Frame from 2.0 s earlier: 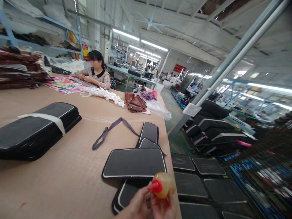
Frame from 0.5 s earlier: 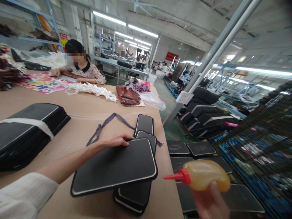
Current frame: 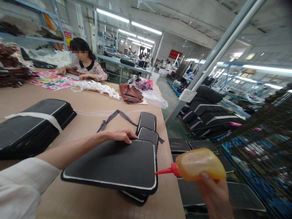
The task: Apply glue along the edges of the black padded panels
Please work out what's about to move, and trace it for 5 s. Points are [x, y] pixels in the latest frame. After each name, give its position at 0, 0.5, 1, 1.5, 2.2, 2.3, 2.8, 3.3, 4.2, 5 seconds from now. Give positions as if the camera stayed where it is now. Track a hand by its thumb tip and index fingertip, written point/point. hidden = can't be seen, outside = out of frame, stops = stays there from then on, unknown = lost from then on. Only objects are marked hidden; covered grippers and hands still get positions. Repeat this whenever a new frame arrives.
glue squeeze bottle with red nozzle: [197, 165] [200, 170] [200, 172] [202, 179] [195, 177] [195, 177] [190, 175] [185, 174] [177, 174] [171, 178]
black padded panel: [115, 164] [113, 164] [113, 163] [113, 169] [117, 169] [117, 170] [119, 169] [122, 170] [126, 168] [129, 162]
left hand: [131, 145]/[140, 147] [129, 145]/[139, 146] [128, 143]/[136, 143] [129, 143]/[136, 140] [130, 143]/[137, 140] [130, 143]/[137, 140] [131, 142]/[137, 140] [132, 141]/[136, 140] [131, 139]/[134, 138] [130, 136]/[132, 135]
right hand: [201, 171]/[205, 158] [204, 176]/[206, 162] [202, 178]/[208, 167] [198, 178]/[216, 178] [193, 176]/[207, 178] [192, 176]/[207, 178] [187, 176]/[201, 175] [182, 174]/[195, 171] [175, 176]/[187, 169] [168, 181]/[179, 171]

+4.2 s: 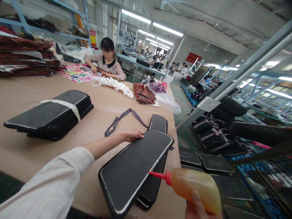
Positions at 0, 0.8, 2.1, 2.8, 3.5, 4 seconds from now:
glue squeeze bottle with red nozzle: [194, 188] [186, 190] [182, 189] [189, 182] [175, 177] [194, 192]
black padded panel: [136, 167] [138, 162] [136, 155] [137, 145] [150, 154] [163, 162]
left hand: [145, 139]/[147, 139] [143, 136]/[145, 136] [138, 133]/[139, 132] [135, 125]/[135, 126] [153, 130]/[156, 127] [171, 135]/[173, 131]
right hand: [193, 190]/[206, 186] [183, 193]/[195, 185] [181, 191]/[191, 183] [185, 185]/[188, 171] [186, 176]/[195, 168] [205, 195]/[218, 183]

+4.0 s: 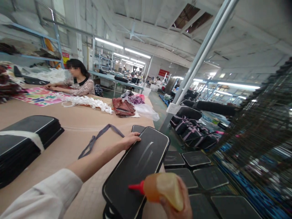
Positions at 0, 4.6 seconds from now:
glue squeeze bottle with red nozzle: [162, 189] [230, 209]
left hand: [142, 142]/[145, 138] [151, 182]/[162, 177]
right hand: [167, 187]/[180, 173] [241, 215]/[228, 203]

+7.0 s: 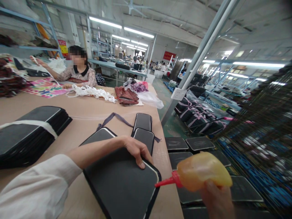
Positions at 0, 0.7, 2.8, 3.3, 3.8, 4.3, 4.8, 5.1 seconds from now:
glue squeeze bottle with red nozzle: [201, 172] [201, 173] [201, 183] [198, 180] [194, 179] [188, 178] [186, 178] [185, 178]
black padded panel: [121, 179] [117, 180] [111, 176] [113, 175] [113, 175] [114, 176] [117, 177] [118, 177]
left hand: [143, 172]/[155, 175] [140, 162]/[149, 164] [136, 142]/[141, 140] [136, 141]/[141, 138] [136, 140]/[141, 139] [136, 140]/[140, 139] stops
right hand: [204, 178]/[205, 167] [204, 178]/[208, 164] [192, 185]/[210, 184] [193, 180]/[207, 180] [188, 180]/[202, 178] [185, 178]/[197, 177] [184, 179]/[194, 177] [180, 180]/[191, 176]

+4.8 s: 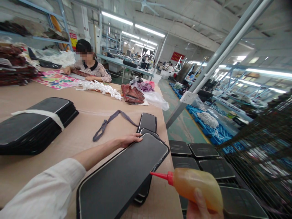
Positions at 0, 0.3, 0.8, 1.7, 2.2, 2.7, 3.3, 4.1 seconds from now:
glue squeeze bottle with red nozzle: [196, 188] [195, 187] [191, 188] [186, 188] [185, 188] [183, 189] [180, 191] [180, 190]
black padded panel: [122, 176] [123, 177] [125, 177] [128, 175] [129, 173] [129, 170] [128, 166] [128, 159]
left hand: [145, 140]/[147, 139] [144, 139]/[146, 138] [143, 138]/[144, 137] [141, 136]/[141, 136] [140, 135]/[140, 135] [138, 134]/[139, 134] [136, 132]/[137, 133] [132, 129]/[133, 130]
right hand: [195, 189]/[205, 188] [190, 189]/[201, 186] [190, 190]/[202, 185] [184, 192]/[194, 183] [183, 192]/[192, 184] [182, 194]/[190, 183] stops

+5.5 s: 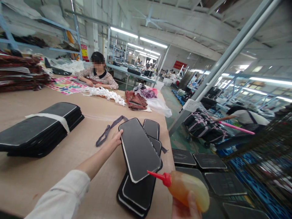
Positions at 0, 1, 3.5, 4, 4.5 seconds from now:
glue squeeze bottle with red nozzle: [187, 189] [191, 162] [170, 183] [165, 180] [202, 204]
black padded panel: [139, 149] [134, 170] hidden hidden hidden
black padded panel: [138, 190] hidden [146, 162] [144, 157] [137, 161]
left hand: [124, 129]/[126, 130] [140, 132]/[140, 131] [158, 155]/[160, 146] [160, 151]/[162, 145] [155, 154]/[162, 149]
right hand: [188, 195]/[194, 188] [193, 163]/[198, 155] [179, 186]/[169, 179] [175, 184]/[164, 176] [214, 212]/[202, 203]

